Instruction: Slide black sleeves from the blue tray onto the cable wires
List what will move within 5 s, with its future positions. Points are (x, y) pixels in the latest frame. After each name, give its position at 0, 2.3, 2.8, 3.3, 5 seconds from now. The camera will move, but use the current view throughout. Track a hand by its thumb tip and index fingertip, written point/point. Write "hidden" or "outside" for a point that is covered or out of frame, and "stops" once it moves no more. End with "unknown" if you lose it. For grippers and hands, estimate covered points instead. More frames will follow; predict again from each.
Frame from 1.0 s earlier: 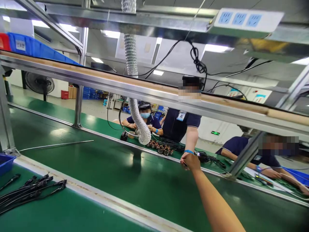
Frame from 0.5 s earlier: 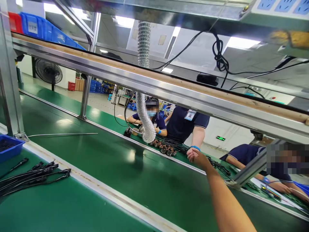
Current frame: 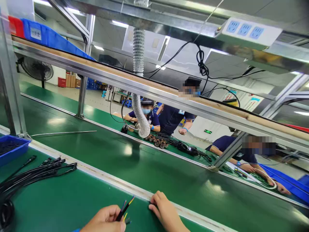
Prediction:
black cable with colored wire ends: (121, 214) outside outside outside outside
left hand: (131, 228)/(121, 224) outside outside outside outside

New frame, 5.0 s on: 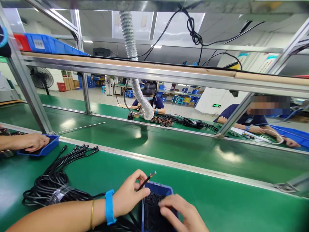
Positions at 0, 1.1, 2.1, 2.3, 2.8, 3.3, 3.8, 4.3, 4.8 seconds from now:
black cable with colored wire ends: (143, 184) (146, 188) (147, 189) (150, 191) (148, 190) (148, 191) (149, 193) (148, 192) (151, 193)
left hand: (152, 193)/(147, 186) (155, 199)/(152, 199) (156, 200)/(153, 201) (159, 197)/(153, 201) (157, 199)/(153, 202) (158, 201)/(153, 202) (159, 203)/(154, 202) (160, 203)/(154, 203) (153, 203)/(151, 195)
right hand: (158, 207)/(155, 206) (168, 200)/(165, 204) (165, 200)/(163, 205) (162, 200)/(160, 204) (168, 199)/(165, 204) (169, 199)/(166, 204) (165, 200)/(162, 205) (171, 200)/(163, 197) (164, 202)/(158, 198)

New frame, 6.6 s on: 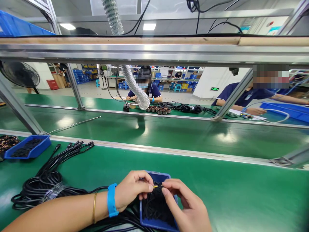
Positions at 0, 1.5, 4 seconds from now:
left hand: (154, 189)/(152, 189) (160, 193)/(155, 192) (151, 191)/(150, 191)
right hand: (164, 189)/(162, 188) (171, 187)/(164, 182) (163, 186)/(162, 179)

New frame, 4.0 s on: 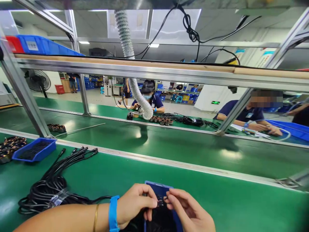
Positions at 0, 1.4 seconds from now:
right hand: (169, 199)/(167, 192) (165, 206)/(161, 194)

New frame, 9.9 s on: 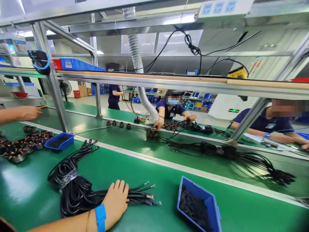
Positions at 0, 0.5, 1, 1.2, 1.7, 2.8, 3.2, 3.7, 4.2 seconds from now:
blue tray of black sleeves: (198, 207) (182, 206) (164, 205) (156, 204) (156, 201) stops
black cable with colored wire ends: hidden hidden (151, 178) (154, 181) (153, 183) (149, 184) stops
bundle of black cables: (72, 185) (80, 177) stops
left hand: (126, 200)/(128, 187) (125, 176)/(127, 175) (152, 185)/(154, 185) (159, 184)/(158, 190) (158, 190)/(154, 190) (155, 195)/(152, 193) (156, 191)/(153, 193) (158, 195)/(153, 195) (157, 194)/(153, 195)

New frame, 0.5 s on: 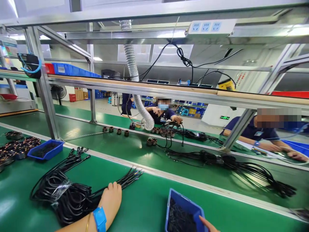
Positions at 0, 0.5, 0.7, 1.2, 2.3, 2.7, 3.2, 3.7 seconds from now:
blue tray of black sleeves: (178, 226) (157, 225) (149, 225) (149, 221) stops
black cable with colored wire ends: hidden (144, 194) (147, 197) (146, 199) (141, 201) (142, 200) (142, 203) (142, 203)
left hand: (116, 189)/(120, 188) (145, 202)/(147, 202) (153, 201)/(152, 207) (151, 208)/(147, 207) (148, 214)/(145, 212) (149, 209)/(145, 211) (151, 214)/(146, 214) (149, 213)/(146, 214)

